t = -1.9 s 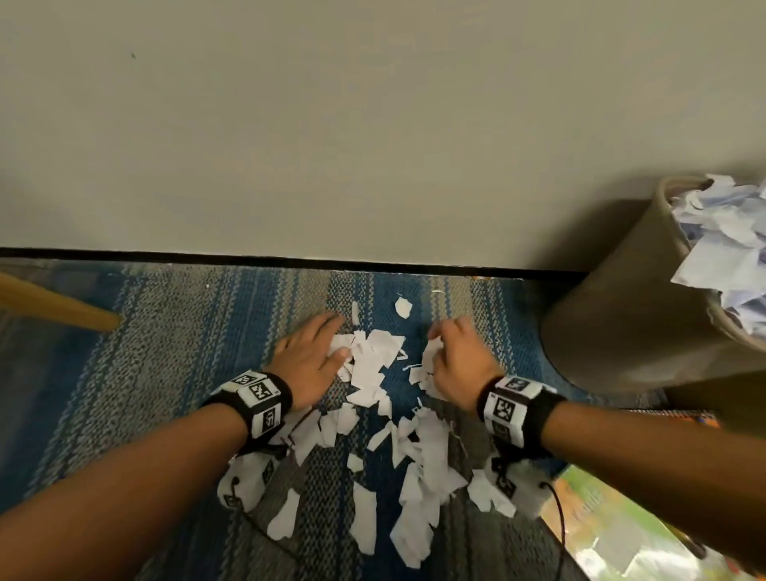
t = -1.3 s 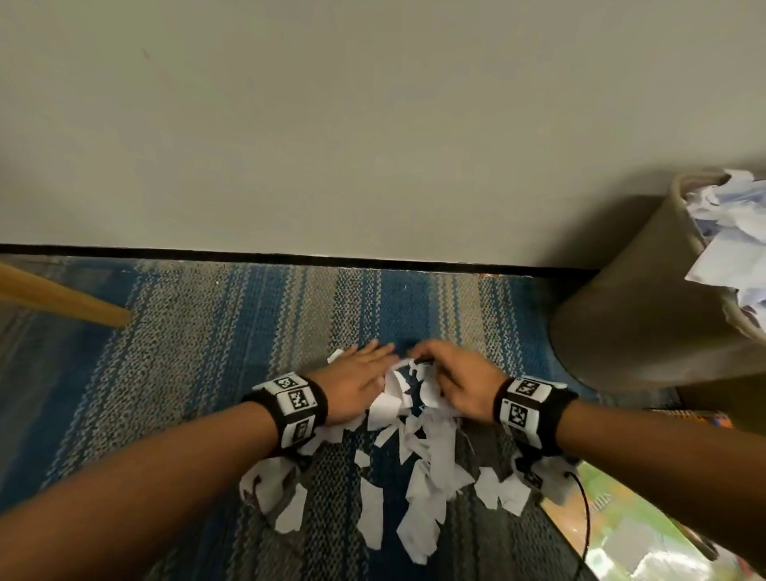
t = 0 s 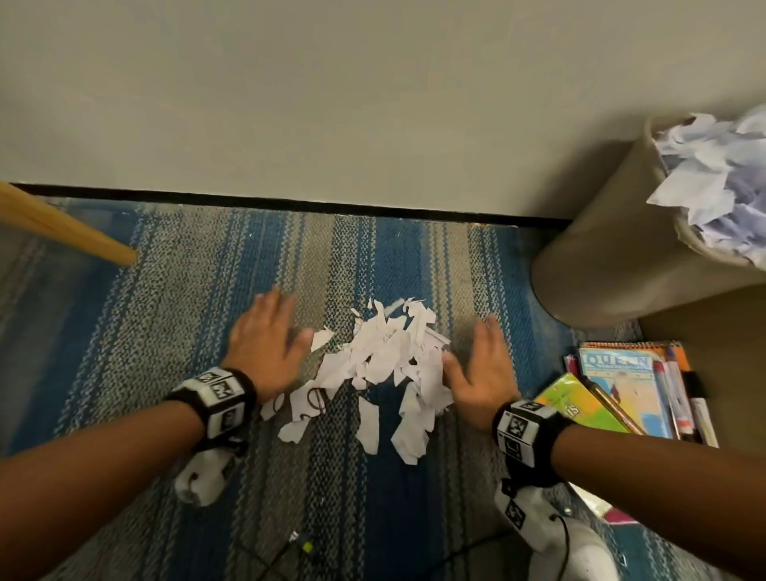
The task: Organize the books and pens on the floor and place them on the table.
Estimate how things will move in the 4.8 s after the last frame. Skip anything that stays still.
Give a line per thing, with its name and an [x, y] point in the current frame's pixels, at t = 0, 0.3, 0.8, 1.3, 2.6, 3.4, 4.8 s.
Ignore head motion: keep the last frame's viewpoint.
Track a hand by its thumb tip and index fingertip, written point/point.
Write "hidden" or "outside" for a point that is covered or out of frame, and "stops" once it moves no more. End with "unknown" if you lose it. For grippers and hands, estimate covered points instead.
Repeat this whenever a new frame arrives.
pile of torn white paper scraps: [385, 365] [385, 367] [379, 370] [370, 382] [375, 389] [376, 389] [389, 356]
left hand: [309, 329]/[290, 294] [323, 385]/[286, 348] [273, 328]/[251, 299] [335, 362]/[335, 330] [349, 464]/[353, 361] [362, 350]/[345, 308] [362, 361]/[376, 340]
right hand: [444, 352]/[478, 319] [425, 384]/[470, 358] [418, 306]/[446, 279] [380, 338]/[388, 305] [411, 353]/[418, 307] [362, 330]/[371, 290] [397, 359]/[398, 356]

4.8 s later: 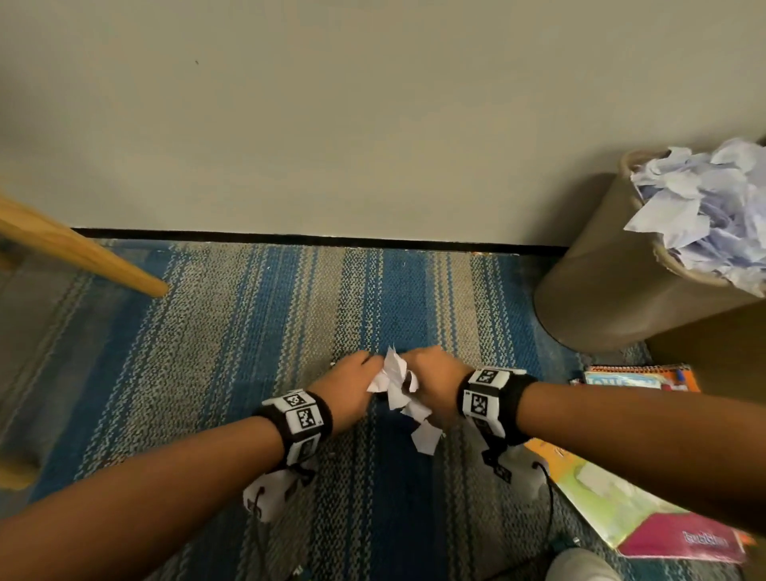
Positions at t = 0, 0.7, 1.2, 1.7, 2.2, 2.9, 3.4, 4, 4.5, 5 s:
pile of torn white paper scraps: [394, 379] outside [730, 203] outside outside [691, 223] [696, 213] [719, 191] stops
small handful of white paper scraps: [424, 434] [424, 434] [424, 434] [424, 434] [424, 434] [424, 434] [424, 434] [424, 434] [424, 434] [411, 397]
left hand: [369, 383]/[382, 363] [763, 113]/outside [697, 225]/[695, 192] outside outside [700, 257]/[685, 207] [698, 197]/[699, 193] [693, 142]/[688, 158] [475, 216]/[478, 222] [395, 400]/[392, 361]
right hand: [401, 380]/[402, 378] outside [698, 231]/[694, 231] outside outside [668, 224]/[659, 220] [689, 226]/[687, 211] outside [576, 183]/[568, 193] [423, 411]/[423, 361]

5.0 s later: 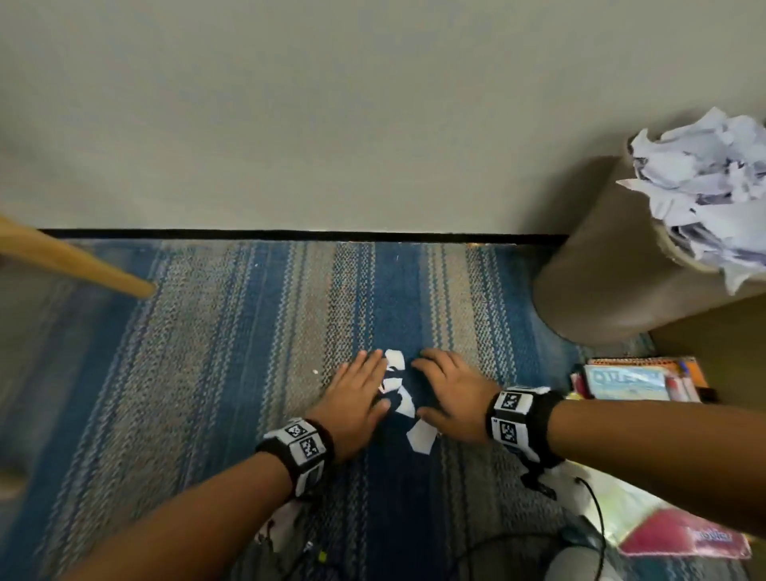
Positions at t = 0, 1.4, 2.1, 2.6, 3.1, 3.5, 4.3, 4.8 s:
small handful of white paper scraps: [403, 398] [385, 407] [383, 411] [376, 410] [393, 407] [406, 402] [378, 399] [352, 404]
left hand: [387, 401]/[384, 360] [332, 410]/[352, 386] [292, 416]/[282, 382] [321, 397]/[316, 398] [368, 443]/[371, 418] [400, 420]/[400, 378] [372, 401]/[377, 392] [356, 404]/[354, 408]
right hand: [416, 411]/[417, 359] [413, 400]/[402, 378] [407, 386]/[393, 358] [375, 450]/[356, 387] [400, 397]/[386, 373] [422, 396]/[408, 385] [436, 421]/[425, 419] [412, 379]/[406, 374]

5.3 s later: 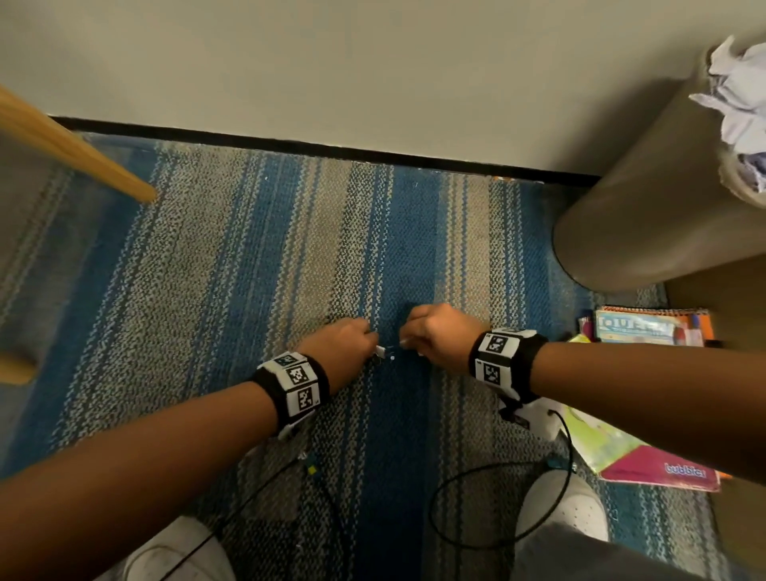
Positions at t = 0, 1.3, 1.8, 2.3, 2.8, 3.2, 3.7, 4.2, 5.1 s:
small handful of white paper scraps: [381, 351] [365, 325] [353, 307] [363, 279] outside outside outside outside hidden
left hand: [366, 345]/[370, 342] [360, 329]/[361, 324] [353, 307]/[352, 302] [364, 281]/[364, 280] outside outside outside outside [632, 355]/[655, 358]
right hand: [408, 346]/[406, 345] [404, 348]/[401, 348] [405, 353]/[407, 355] [450, 290]/[451, 303] outside outside outside outside [698, 355]/[706, 337]

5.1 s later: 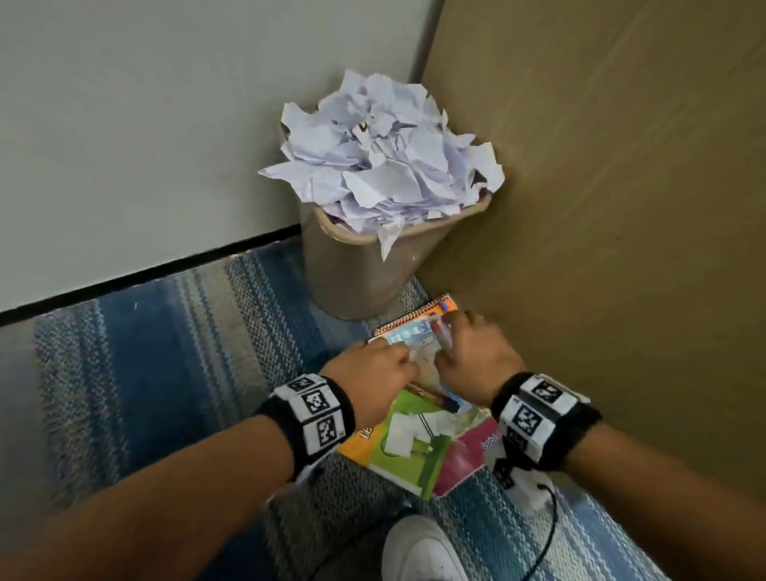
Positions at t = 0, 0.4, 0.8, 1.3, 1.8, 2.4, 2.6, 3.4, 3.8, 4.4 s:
bunch of pens and markers: [443, 335] [448, 344] [416, 353] [406, 352] [415, 345] [323, 342] [185, 306] outside hidden hidden
left hand: [391, 382]/[413, 371] [399, 379]/[422, 363] [368, 381]/[383, 346] [353, 363]/[348, 358] [370, 375]/[402, 361] [241, 339]/[237, 352] [204, 321]/[204, 317] outside unknown
right hand: [437, 351]/[444, 326] [446, 383]/[462, 328] [426, 390]/[424, 337] [418, 358]/[416, 326] [413, 334]/[418, 328] [311, 358]/[314, 353] [202, 332]/[193, 320] outside unknown

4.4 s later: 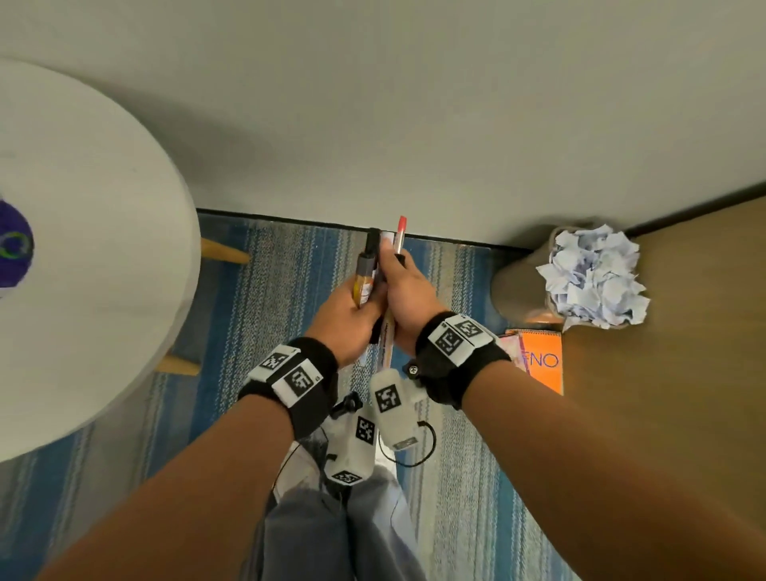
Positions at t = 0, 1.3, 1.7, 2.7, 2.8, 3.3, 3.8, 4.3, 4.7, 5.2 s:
bunch of pens and markers: [379, 270] hidden outside outside outside outside outside hidden hidden hidden
green Tennis notebook: [468, 380] [468, 380] [468, 380] [468, 380] [468, 380] [468, 380] [468, 380] [468, 380] [466, 387] [458, 340]
light blue Queen notebook: [476, 346] [476, 346] [476, 346] [476, 346] [476, 346] [476, 346] [476, 346] [476, 346] [482, 353] [470, 319]
pink Bubbles notebook: [515, 353] [515, 353] [515, 353] [515, 353] [515, 353] [515, 353] [515, 353] [515, 353] [533, 347] [484, 345]
left hand: [390, 279]/[396, 289] outside outside outside outside outside [322, 136]/[321, 137] [459, 326]/[455, 321] [457, 375]/[475, 326] [453, 328]/[461, 308]
right hand: [377, 239]/[363, 261] outside outside outside outside outside [314, 181]/[315, 185] [498, 347]/[494, 342] [484, 374]/[522, 346] [472, 329]/[495, 322]

